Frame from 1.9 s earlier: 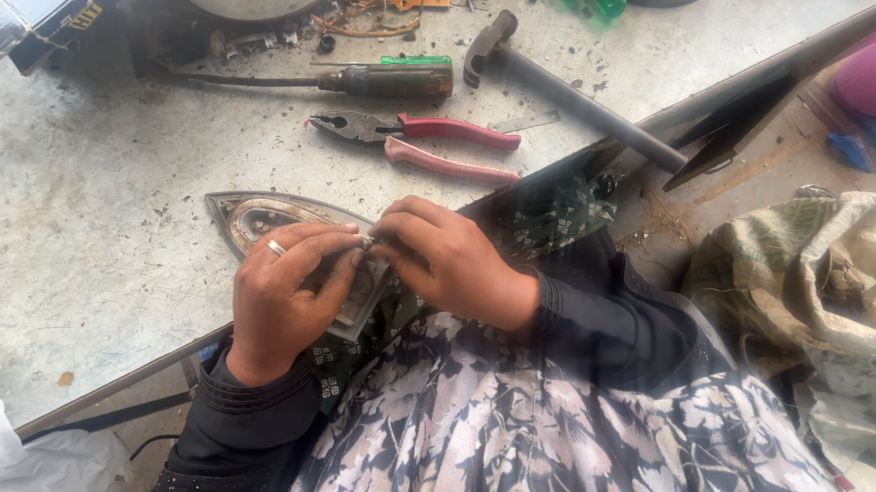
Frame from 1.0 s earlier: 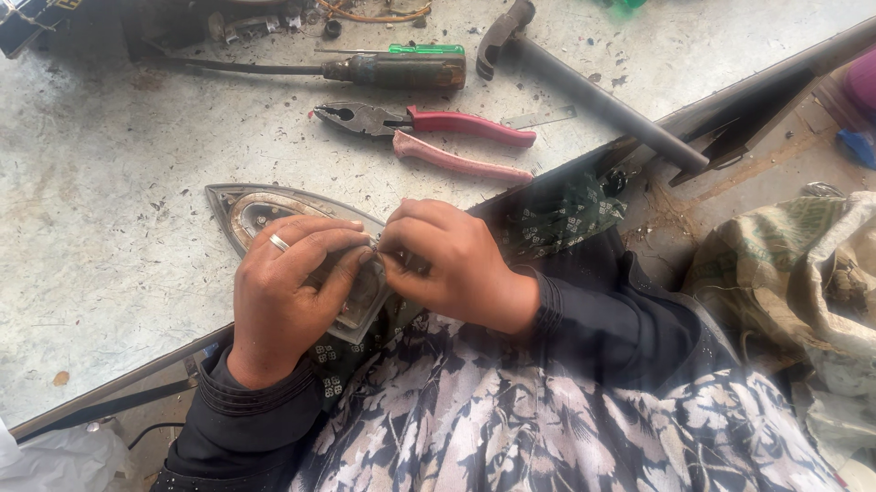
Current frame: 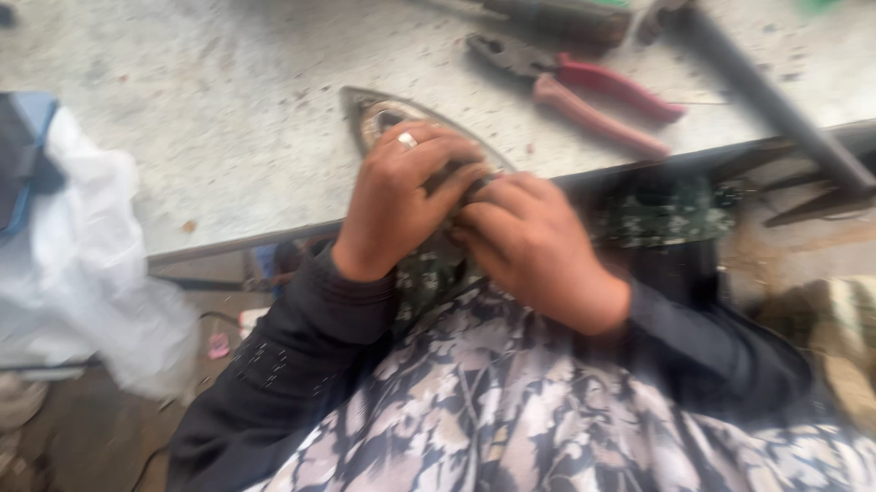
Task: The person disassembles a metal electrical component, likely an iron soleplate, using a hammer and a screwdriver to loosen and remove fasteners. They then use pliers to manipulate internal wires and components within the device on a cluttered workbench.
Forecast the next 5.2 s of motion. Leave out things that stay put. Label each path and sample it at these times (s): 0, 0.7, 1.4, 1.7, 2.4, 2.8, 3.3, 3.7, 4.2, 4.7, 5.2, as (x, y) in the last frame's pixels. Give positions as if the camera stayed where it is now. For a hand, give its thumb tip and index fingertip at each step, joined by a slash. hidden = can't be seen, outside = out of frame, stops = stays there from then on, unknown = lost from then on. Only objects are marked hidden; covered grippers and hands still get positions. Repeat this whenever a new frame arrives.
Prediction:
metal iron soleplate: (427, 171) (437, 172) (426, 172) (425, 174) (419, 177) (415, 174) (421, 195) (425, 220) (433, 202) (350, 110) outside
claw hammer: (760, 89) (760, 89) (760, 89) (760, 89) (760, 89) (760, 89) (760, 89) (760, 89) (760, 89) (760, 89) (709, 59)
left hand: (478, 167)/(473, 152) (468, 163)/(466, 150) (429, 83)/(417, 80) (428, 86)/(416, 84) (461, 179)/(436, 117) (455, 185)/(453, 163) (434, 196)/(431, 170) (443, 227)/(436, 204) (479, 262)/(360, 220) (415, 173)/(341, 65) (274, 35)/outside
right hand: (460, 238)/(463, 218) (544, 176)/(552, 160) (584, 102)/(590, 74) (573, 93)/(567, 67) (508, 216)/(506, 181) (503, 216)/(497, 188) (508, 245)/(516, 202) (504, 264)/(491, 242) (509, 255)/(530, 225) (649, 143)/(664, 104) (693, 70)/(714, 13)

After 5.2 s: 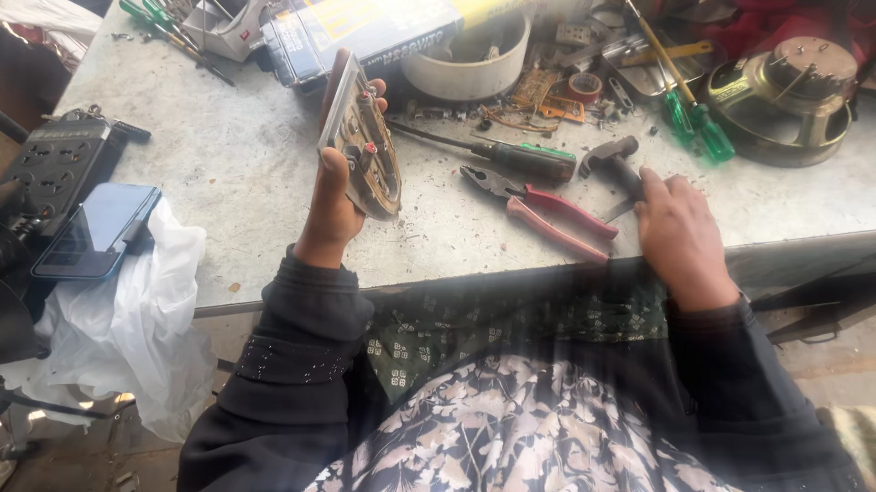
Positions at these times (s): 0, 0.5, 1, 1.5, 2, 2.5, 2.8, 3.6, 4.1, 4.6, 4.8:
metal iron soleplate: (361, 139) (404, 132) (430, 147) (417, 134) (426, 134) (432, 138) (442, 138) (448, 145) (358, 159) (342, 218) (365, 258)
claw hammer: (646, 198) (610, 195) (590, 141) (778, 112) (645, 157) (550, 189) hidden hidden (689, 207) (670, 178) (675, 188)
left hand: (323, 158)/(345, 62) (387, 148)/(408, 60) (435, 195)/(447, 95) (397, 176)/(425, 78) (410, 181)/(432, 83) (426, 198)/(449, 93) (433, 187)/(448, 90) (434, 196)/(456, 101) (319, 174)/(309, 88) (365, 283)/(276, 166) (422, 295)/(325, 208)
right hand: (638, 206)/(646, 168) (609, 226)/(606, 165) (572, 176)/(552, 128) (694, 130)/(695, 117) (549, 217)/(538, 203) (550, 226)/(530, 191) (582, 236)/(570, 213) (575, 252)/(554, 205) (664, 203)/(669, 153) (654, 174)/(651, 149) (581, 249)/(566, 225)

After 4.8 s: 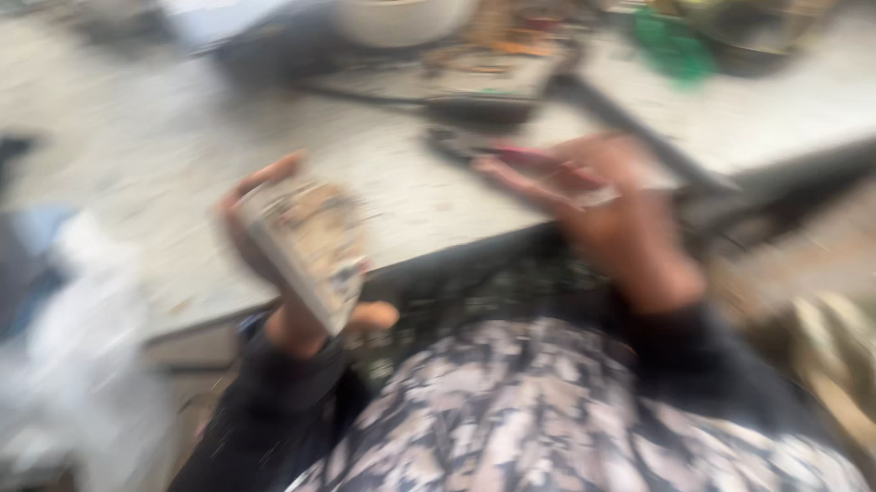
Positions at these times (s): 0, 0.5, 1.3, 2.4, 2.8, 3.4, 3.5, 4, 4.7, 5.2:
metal iron soleplate: (304, 246) (423, 269) (430, 267) (424, 210) (419, 202) (441, 213) (436, 216) (429, 211) (428, 205) (416, 202)
left hand: (380, 276)/(241, 194) (488, 315)/(389, 273) (448, 350)/(396, 277) (448, 292)/(425, 242) (456, 267)/(431, 215) (440, 197)/(429, 147) (445, 195)/(442, 154) (435, 185)/(428, 168) (442, 188)/(424, 164) (429, 177)/(402, 164)
right hand: (549, 199)/(531, 174) (470, 319)/(457, 280) (492, 298)/(474, 262) (493, 263)/(479, 224) (505, 245)/(492, 207) (538, 231)/(531, 197) (544, 228)/(538, 191) (570, 190)/(568, 162) (644, 160)/(652, 122) (657, 147)/(663, 121)

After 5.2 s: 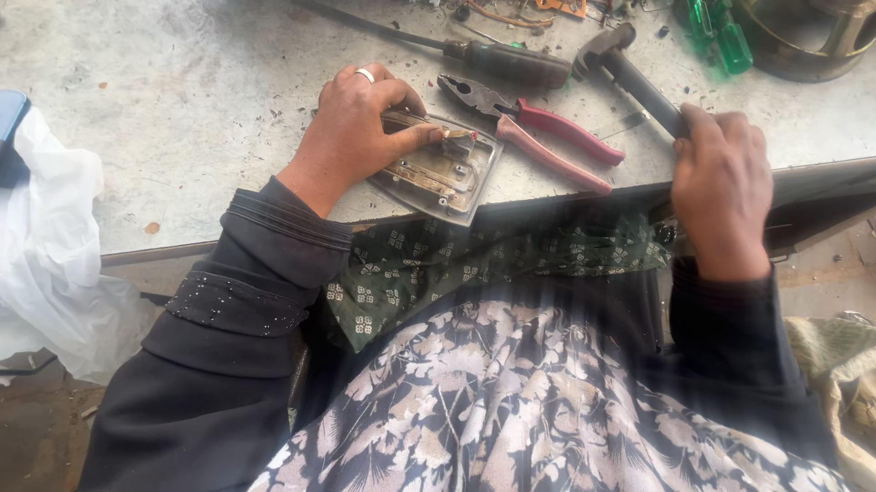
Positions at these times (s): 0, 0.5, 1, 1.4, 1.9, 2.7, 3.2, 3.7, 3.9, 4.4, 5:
metal iron soleplate: (422, 161) (424, 167) (426, 162) (417, 166) (419, 156) (416, 161) (485, 255) (485, 255) (485, 255) hidden hidden
long dark-handled screwdriver: (452, 49) (452, 49) (467, 42) (634, 135) (669, 235) (668, 223) (804, 219) (766, 196) (751, 163) (678, 255) (685, 339)
left hand: (440, 135)/(409, 114) (436, 140)/(410, 114) (439, 143)/(419, 113) (427, 139)/(401, 115) (430, 133)/(402, 105) (435, 138)/(395, 113) (588, 157)/(589, 127) (692, 234)/(721, 188) (725, 193)/(760, 142) (681, 295)/(740, 263) (680, 310)/(743, 289)
right hand: (680, 142)/(691, 115) (643, 132)/(647, 91) (526, 62)/(522, 29) (710, 211)/(713, 167) (763, 283)/(727, 232) (750, 274)/(714, 220) (796, 236)/(751, 201) (842, 217)/outside (861, 197)/outside unknown

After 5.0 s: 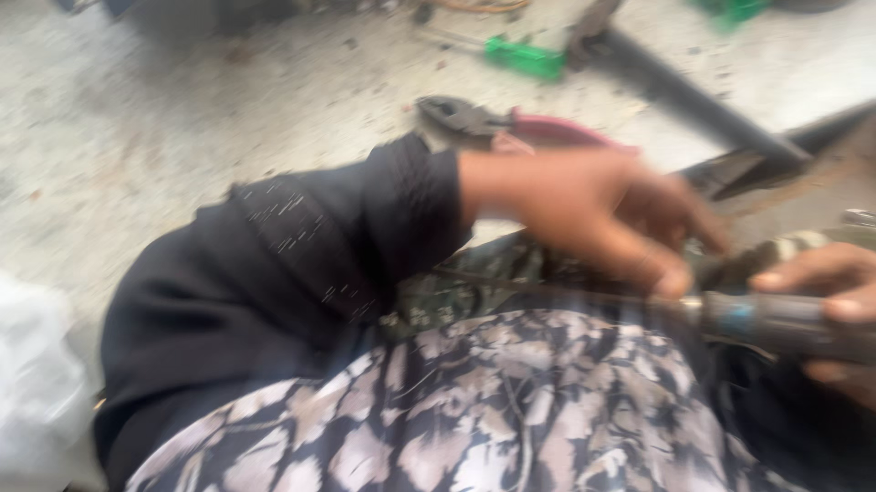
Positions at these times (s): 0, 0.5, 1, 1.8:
claw hammer: (691, 98) (691, 98) (875, 125) hidden
long dark-handled screwdriver: (682, 314) (680, 269) (669, 252) (648, 222)
left hand: (671, 286)/(725, 238) (661, 291)/(739, 249) (655, 273)/(687, 245) (636, 241)/(632, 233)
right hand: (795, 358)/(812, 304) (714, 123)/(738, 57) (841, 182)/(861, 142) (871, 381)/outside

